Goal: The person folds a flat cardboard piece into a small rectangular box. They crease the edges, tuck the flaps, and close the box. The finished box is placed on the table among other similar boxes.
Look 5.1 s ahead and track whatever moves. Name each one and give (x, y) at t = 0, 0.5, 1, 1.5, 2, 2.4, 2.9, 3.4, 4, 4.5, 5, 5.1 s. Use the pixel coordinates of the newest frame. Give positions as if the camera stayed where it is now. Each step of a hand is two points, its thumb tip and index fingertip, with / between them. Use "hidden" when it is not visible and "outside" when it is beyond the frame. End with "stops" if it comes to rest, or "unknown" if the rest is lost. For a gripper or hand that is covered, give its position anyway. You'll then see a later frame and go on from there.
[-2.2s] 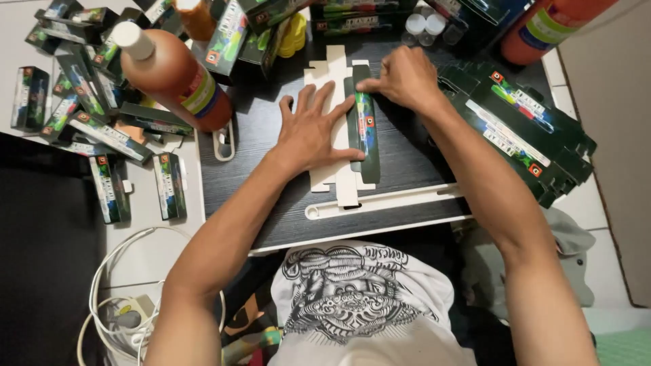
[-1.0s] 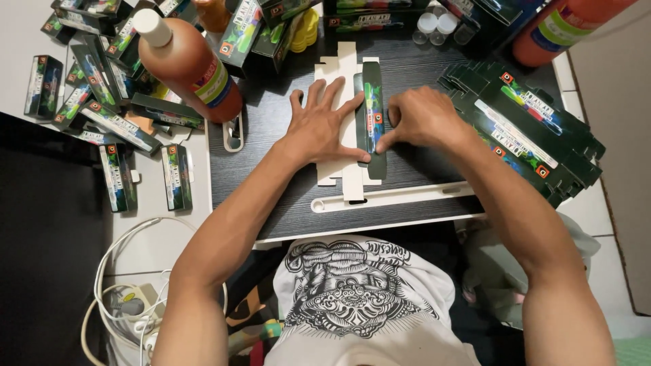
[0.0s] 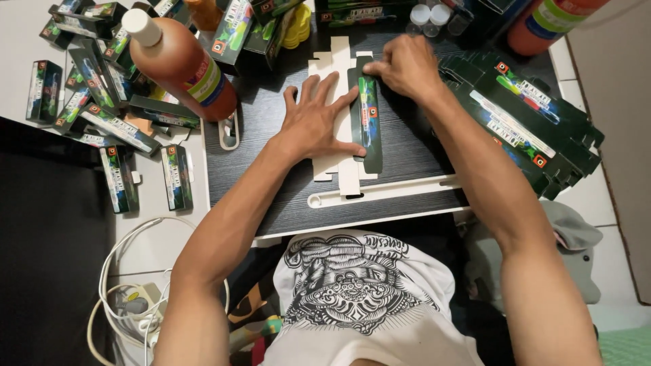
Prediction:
left hand: (361, 158)/(357, 90) (365, 152)/(355, 91) (359, 161)/(355, 91) (361, 160)/(355, 90) (361, 159)/(354, 88) (367, 152)/(353, 91) (364, 154)/(353, 92) (357, 162)/(355, 89) (374, 117)/(349, 70) (353, 102)/(332, 73) (344, 117)/(330, 64) (344, 119)/(340, 85)
right hand: (368, 68)/(388, 74) (373, 153)/(395, 134) (368, 95)/(389, 86) (370, 67)/(393, 74) (368, 78)/(391, 82) (372, 136)/(396, 137) (364, 130)/(387, 115) (367, 65)/(389, 74) (372, 64)/(384, 78) (362, 80)/(368, 65) (350, 91)/(359, 77) (353, 94)/(362, 76)

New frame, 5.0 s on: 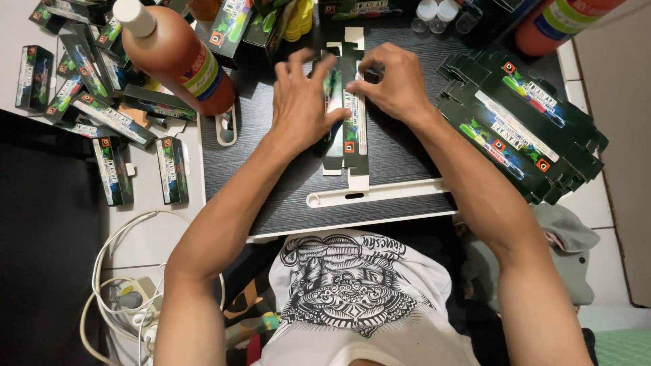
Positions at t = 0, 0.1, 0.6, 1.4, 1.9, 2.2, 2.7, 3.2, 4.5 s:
left hand: (345, 113)/(333, 58) (346, 115)/(342, 81) (356, 134)/(350, 85) (358, 136)/(349, 84) (356, 150)/(351, 84) stops
right hand: (352, 87)/(361, 72) (355, 90)/(365, 72) (364, 60)/(388, 65) (376, 160)/(405, 153) (372, 136)/(392, 122) (370, 105)/(388, 92) (367, 72)/(384, 69) (365, 54)/(391, 66) (377, 159)/(404, 157)

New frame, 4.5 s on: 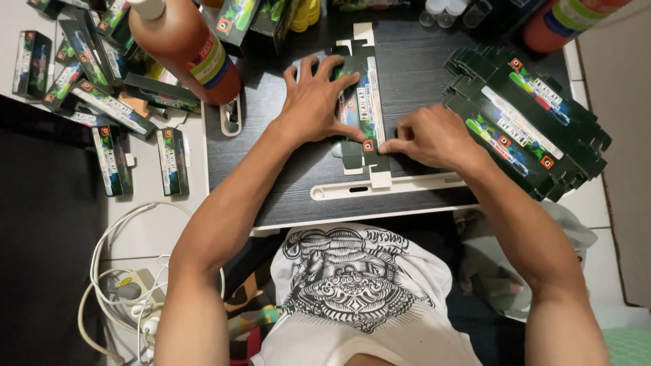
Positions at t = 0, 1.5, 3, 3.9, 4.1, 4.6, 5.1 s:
flat dark green printed cardboard box blank with white inside: (361, 106) (364, 89) (350, 111) (361, 107) stops
left hand: (360, 145)/(356, 78) (350, 118)/(344, 120) (370, 141)/(367, 93) (379, 130)/(369, 82) (380, 131)/(369, 80) (381, 146)/(369, 79) (379, 146)/(367, 81)
right hand: (382, 152)/(409, 150) (408, 66)/(407, 39) (387, 88)/(386, 80) (381, 96)/(407, 102) (385, 122)/(409, 125) (392, 149)/(412, 136) (382, 94)/(397, 84)

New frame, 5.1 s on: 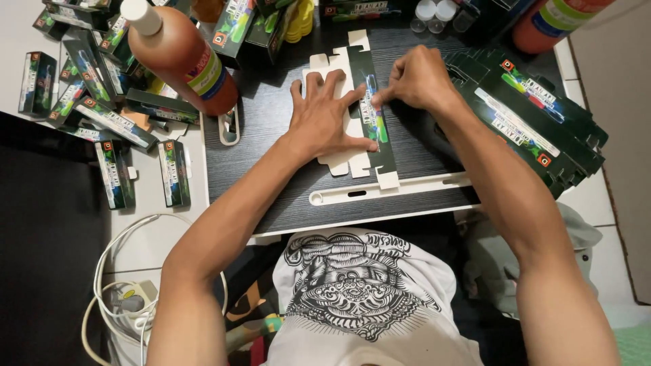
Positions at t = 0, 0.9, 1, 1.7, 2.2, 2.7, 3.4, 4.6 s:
flat dark green printed cardboard box blank with white inside: (355, 112) (355, 110) (355, 110) (352, 111) (354, 114) (348, 131) (356, 134) (359, 132)
left hand: (376, 153)/(364, 89) (376, 150)/(363, 87) (379, 150)/(360, 82) (377, 150)/(358, 83) (367, 113)/(359, 72) (352, 98)/(354, 95) (341, 95)/(343, 90) (341, 85)/(340, 82)
right hand: (378, 102)/(393, 92) (369, 58)/(394, 70) (370, 63)/(394, 75) (384, 141)/(407, 147) (367, 106)/(374, 90) (372, 130)/(362, 101) (364, 91)/(355, 87) (365, 100)/(362, 80)

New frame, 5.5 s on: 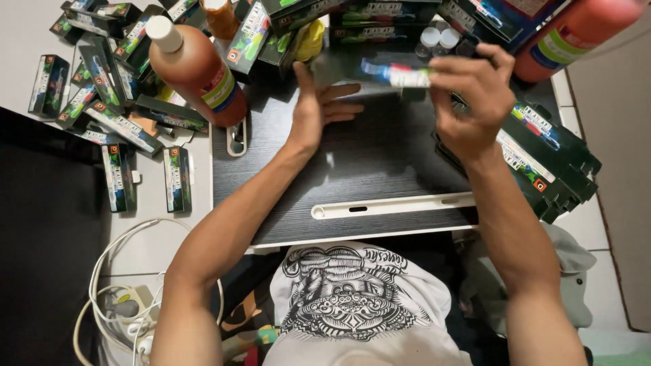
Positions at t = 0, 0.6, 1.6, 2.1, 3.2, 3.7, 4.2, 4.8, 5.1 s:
flat dark green printed cardboard box blank with white inside: (387, 73) (365, 122) (362, 131) (360, 135) (362, 129) stops
left hand: (295, 74)/(343, 70) (334, 92)/(327, 94) (327, 111)/(323, 86) (334, 97)/(338, 87) (351, 114)/(344, 109) (351, 118)/(329, 110) (353, 113)/(325, 91) (345, 118)/(332, 111) (349, 116)/(321, 118)
right hand: (429, 77)/(428, 83) (399, 157)/(395, 151) (372, 112)/(358, 77) (372, 94)/(361, 83) (371, 106)/(359, 93) (381, 111)/(374, 91) (382, 104)/(387, 89) (368, 116)/(367, 95) (383, 100)/(379, 97)

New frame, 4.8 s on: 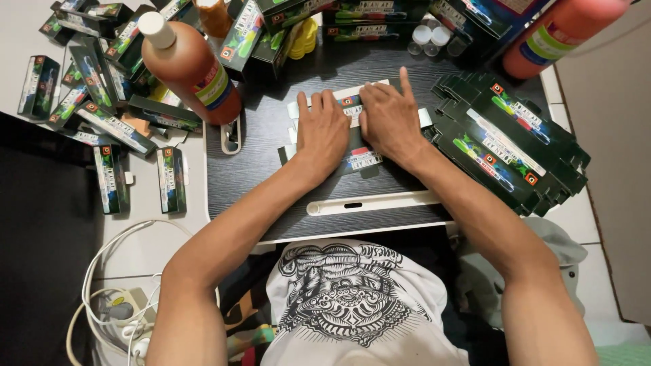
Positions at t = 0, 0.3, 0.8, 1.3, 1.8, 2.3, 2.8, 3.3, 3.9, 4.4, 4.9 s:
left hand: (342, 114)/(327, 107) (345, 112)/(317, 115) (349, 108)/(308, 104) (333, 83)/(329, 81) (335, 87)/(339, 81) (356, 115)/(345, 91) (353, 117)/(325, 99) (349, 119)/(309, 123) (360, 122)/(338, 96) (349, 121)/(313, 114) (346, 115)/(314, 106)
right hand: (365, 112)/(363, 91) (379, 96)/(376, 93) (384, 88)/(383, 75) (375, 97)/(365, 70) (377, 82)/(380, 92) (365, 118)/(354, 91) (376, 102)/(369, 88) (396, 84)/(392, 78) (362, 108)/(355, 98) (386, 85)/(386, 85) (397, 96)/(398, 83)

